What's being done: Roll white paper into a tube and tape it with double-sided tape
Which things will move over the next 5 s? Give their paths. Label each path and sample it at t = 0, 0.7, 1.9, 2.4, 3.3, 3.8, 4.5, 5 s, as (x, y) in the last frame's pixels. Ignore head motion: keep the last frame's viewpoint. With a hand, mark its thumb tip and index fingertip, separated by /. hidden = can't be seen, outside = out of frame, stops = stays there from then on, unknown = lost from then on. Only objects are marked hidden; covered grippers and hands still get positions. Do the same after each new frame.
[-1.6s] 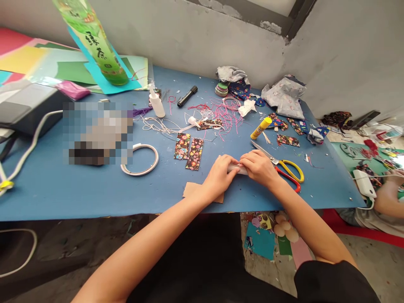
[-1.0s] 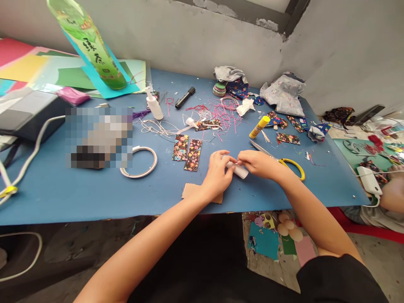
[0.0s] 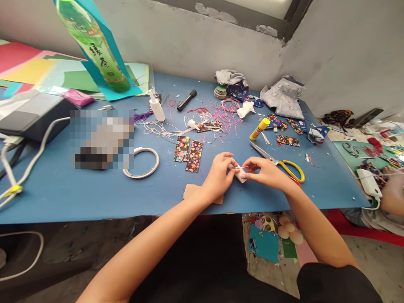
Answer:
left hand: (236, 169)/(237, 169) (236, 169)/(238, 169) (240, 172)/(234, 163) (237, 178)/(246, 157) (241, 173)/(243, 169) (235, 174)/(241, 173) (243, 171)/(242, 172) (242, 166)/(240, 172)
right hand: (240, 175)/(243, 173) (246, 168)/(242, 169) (246, 167)/(242, 170) (248, 167)/(240, 168) (248, 167)/(246, 169) (248, 170)/(244, 173) (246, 169)/(243, 173) (246, 168)/(243, 171)

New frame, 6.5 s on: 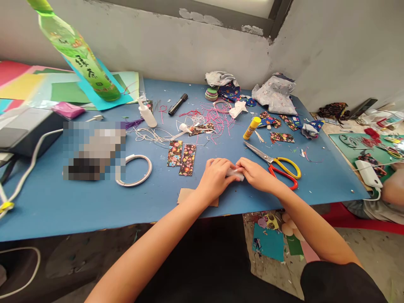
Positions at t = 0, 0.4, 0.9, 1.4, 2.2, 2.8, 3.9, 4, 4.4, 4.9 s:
left hand: (239, 178)/(235, 171) (238, 175)/(234, 169) (236, 170)/(236, 170) (232, 166)/(233, 170) (235, 166)/(234, 170) (235, 169)/(234, 167) (234, 171)/(232, 165) (235, 171)/(231, 165) (238, 174)/(229, 165) (234, 172)/(230, 163)

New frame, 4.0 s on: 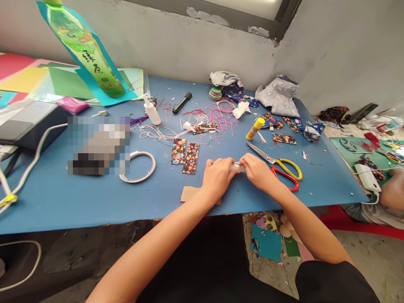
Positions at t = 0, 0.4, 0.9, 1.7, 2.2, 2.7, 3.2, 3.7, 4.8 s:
white paper tube: (237, 168) (235, 169) (235, 169) (234, 166) (234, 163) (233, 160) (232, 161) (234, 161) (237, 158)
left hand: (238, 171)/(234, 165) (241, 174)/(232, 165) (236, 172)/(233, 163) (235, 168)/(233, 159) (236, 165)/(237, 158) (232, 162)/(234, 163) (232, 161)/(234, 162) (233, 162)/(235, 163) (237, 163)/(239, 162)
right hand: (242, 162)/(240, 168) (241, 163)/(239, 165) (242, 162)/(239, 166) (241, 162)/(236, 161) (242, 161)/(240, 160) (237, 164)/(235, 164) (236, 165)/(235, 164) (239, 165)/(236, 167) (240, 163)/(239, 164)

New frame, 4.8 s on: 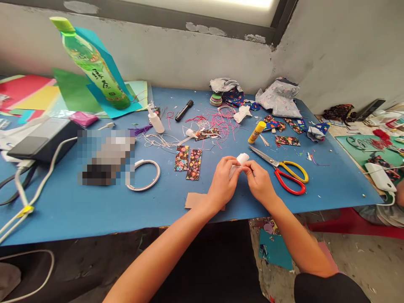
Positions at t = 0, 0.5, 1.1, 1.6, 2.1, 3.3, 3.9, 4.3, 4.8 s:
left hand: (240, 168)/(242, 166) (242, 168)/(242, 162) (236, 165)/(238, 168) (243, 171)/(242, 157) (236, 167)/(239, 169) (236, 166)/(238, 167) (246, 173)/(242, 159) (243, 170)/(242, 168) (242, 170)/(242, 170)

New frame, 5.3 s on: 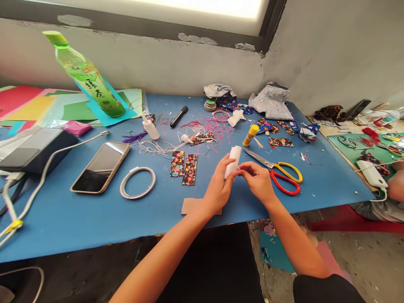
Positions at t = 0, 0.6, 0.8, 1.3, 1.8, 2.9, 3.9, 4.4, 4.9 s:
white paper tube: (232, 162) (231, 163) (232, 164) (234, 163) (233, 161) (227, 164) (229, 164) (230, 165) (223, 163)
left hand: (235, 172)/(237, 162) (237, 171)/(237, 172) (236, 170)/(236, 172) (230, 167)/(236, 163) (232, 167)/(233, 159) (242, 176)/(224, 161) (242, 177)/(226, 162) (242, 176)/(227, 162) (237, 174)/(220, 160)

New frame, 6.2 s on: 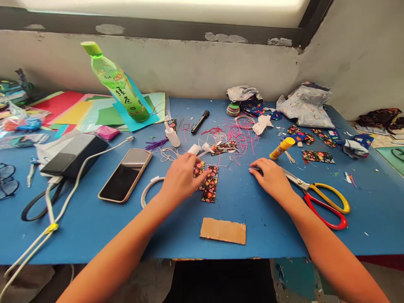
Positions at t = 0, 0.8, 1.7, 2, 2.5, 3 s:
white paper tube: (191, 154) (186, 158) (186, 158) (191, 153) (203, 156) (227, 178)
floral patterned rectangular card: (210, 183) (224, 189) (221, 188) (218, 188) stops
small white piece with thin wire: (251, 169) (250, 171) (252, 172) (252, 172) (249, 177) (255, 182)
left hand: (208, 172)/(199, 163) (215, 187)/(221, 189) (212, 187)/(215, 190) (197, 164)/(196, 159) (199, 163)/(202, 151) (223, 191)/(223, 178)
right hand: (251, 169)/(250, 168) (230, 191)/(232, 195) (246, 179)/(244, 176) (255, 171)/(254, 172) (250, 177)/(248, 180) (249, 184)/(245, 177)

